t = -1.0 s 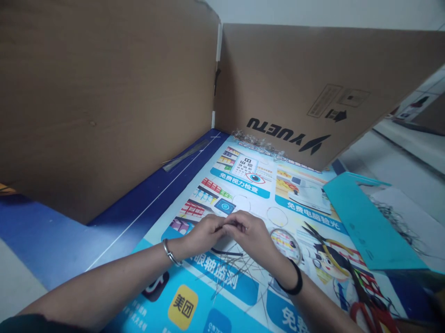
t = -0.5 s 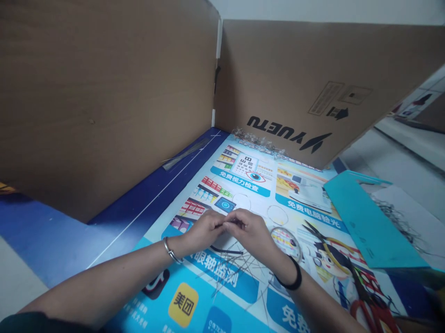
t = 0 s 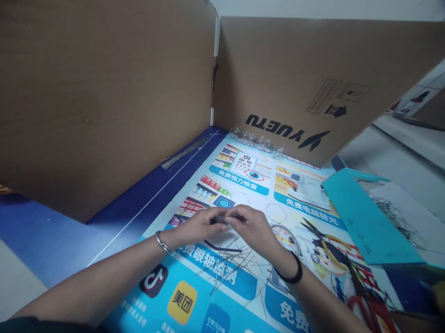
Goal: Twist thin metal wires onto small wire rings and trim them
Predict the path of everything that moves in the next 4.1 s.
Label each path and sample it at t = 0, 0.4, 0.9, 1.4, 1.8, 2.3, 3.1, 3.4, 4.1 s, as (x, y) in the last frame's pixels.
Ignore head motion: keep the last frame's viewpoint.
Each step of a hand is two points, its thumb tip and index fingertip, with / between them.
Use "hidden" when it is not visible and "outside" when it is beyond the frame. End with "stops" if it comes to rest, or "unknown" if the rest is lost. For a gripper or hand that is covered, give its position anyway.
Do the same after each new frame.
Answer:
red-handled scissors: (362, 298) (362, 298) (362, 298) (355, 302) (356, 294) (405, 327) (420, 273) (419, 269) (423, 261)
thick bundle of straight metal wires: (221, 219) (225, 213) (266, 223) (328, 235) (380, 263) (421, 272) (427, 240) (428, 235) (427, 227)
left hand: (229, 227)/(235, 219) (224, 215)/(231, 214) (268, 226)/(262, 236) (327, 244)/(322, 252) (384, 273)/(365, 278) (435, 288)/(405, 287) (436, 255)/(405, 251) (436, 248)/(399, 241) (431, 239)/(414, 239)
right hand: (228, 219)/(225, 221) (230, 216)/(229, 219) (268, 221)/(267, 220) (385, 322)/(381, 315) outside/(378, 309) outside/(413, 320) outside/(432, 282) outside/(428, 270) outside/(438, 266)

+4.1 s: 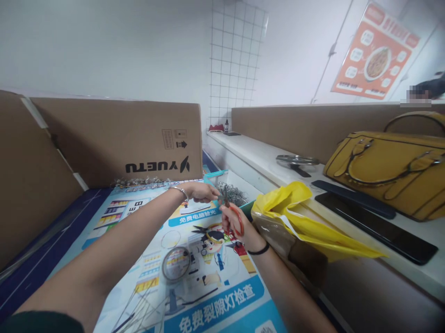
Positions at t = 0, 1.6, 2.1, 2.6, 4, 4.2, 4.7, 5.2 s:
red-handled scissors: (230, 212) (207, 262) (203, 290) (171, 279) stops
thick bundle of straight metal wires: (218, 196) (156, 235) (139, 252) (132, 248) (131, 249) (129, 248) stops
left hand: (219, 202)/(220, 205) (151, 244)/(150, 251) (136, 259)/(130, 271) (129, 254)/(133, 262) stops
right hand: (223, 207)/(225, 214) (221, 263)/(216, 255) (223, 263)/(227, 268) (222, 234)/(224, 226) (208, 217)/(209, 211) unknown

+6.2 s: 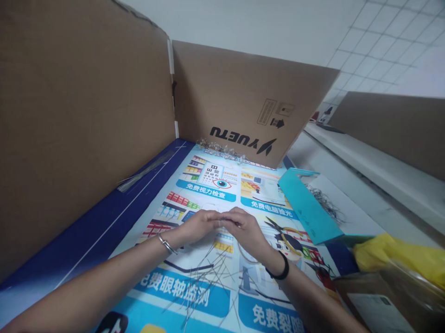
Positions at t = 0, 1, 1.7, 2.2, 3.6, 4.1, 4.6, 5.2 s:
thick bundle of straight metal wires: (221, 218) (216, 226) (189, 227) (185, 233) (176, 235) stops
left hand: (224, 224)/(229, 227) (220, 229)/(216, 238) (184, 229)/(182, 240) (171, 238)/(178, 237) (170, 216)/(168, 217) (173, 203)/(174, 203) (182, 189)/(179, 185) (179, 187)/(179, 187)
right hand: (222, 222)/(216, 217) (216, 227)/(214, 226) (233, 264)/(234, 270) (237, 280)/(236, 283) unknown

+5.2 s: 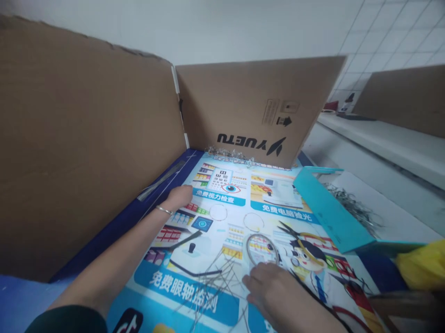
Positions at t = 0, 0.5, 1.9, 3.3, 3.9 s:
left hand: (189, 194)/(190, 194) (191, 201)/(189, 203) (208, 308)/(220, 291) (211, 312)/(206, 294) (205, 285)/(215, 265)
right hand: (252, 296)/(251, 294) (267, 288)/(264, 292) (250, 301)/(254, 310) (257, 289)/(251, 276) (255, 291)/(250, 295)

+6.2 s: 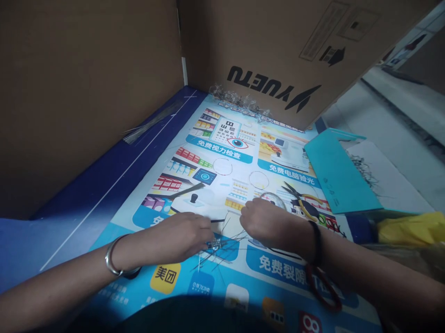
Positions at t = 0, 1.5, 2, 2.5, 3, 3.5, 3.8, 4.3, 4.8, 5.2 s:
small bunch of thin loose wires: (227, 220) (242, 232) (239, 225) (236, 231) (235, 238) (215, 212) (211, 204) (213, 207) (219, 214) (218, 215)
right hand: (247, 226)/(251, 229) (262, 240)/(259, 240) (246, 233)/(247, 238) (234, 237)/(235, 241) (236, 241)/(235, 247) (248, 232)/(246, 238) (244, 229)/(242, 236) (250, 235)/(248, 236) (228, 228)/(225, 228) (230, 228)/(231, 235)

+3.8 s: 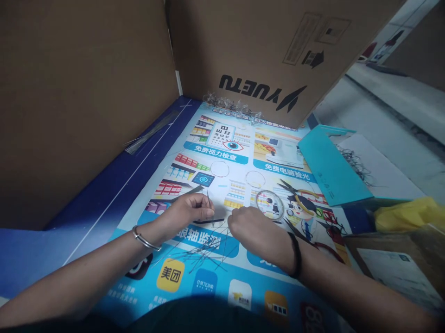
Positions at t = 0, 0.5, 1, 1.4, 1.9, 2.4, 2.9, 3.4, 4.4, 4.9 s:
small bunch of thin loose wires: (209, 203) (211, 207) (218, 213) (217, 214) (210, 207) (210, 206) (218, 212) (207, 204) (215, 208) (218, 211)
left hand: (216, 212)/(209, 214) (220, 216)/(215, 218) (222, 219)/(218, 222) (220, 216)/(216, 220) (217, 212)/(214, 215) (216, 209)/(214, 212) (220, 218)/(215, 222) (213, 203)/(211, 208) (216, 213)/(215, 217) (214, 214)/(219, 216)
right hand: (244, 227)/(241, 233) (249, 231)/(248, 232) (227, 226)/(225, 226) (230, 226)/(231, 233) (237, 242)/(236, 246) (250, 238)/(249, 242) (229, 225)/(228, 228) (232, 231)/(234, 239) (221, 218)/(223, 223) (219, 218)/(221, 224)

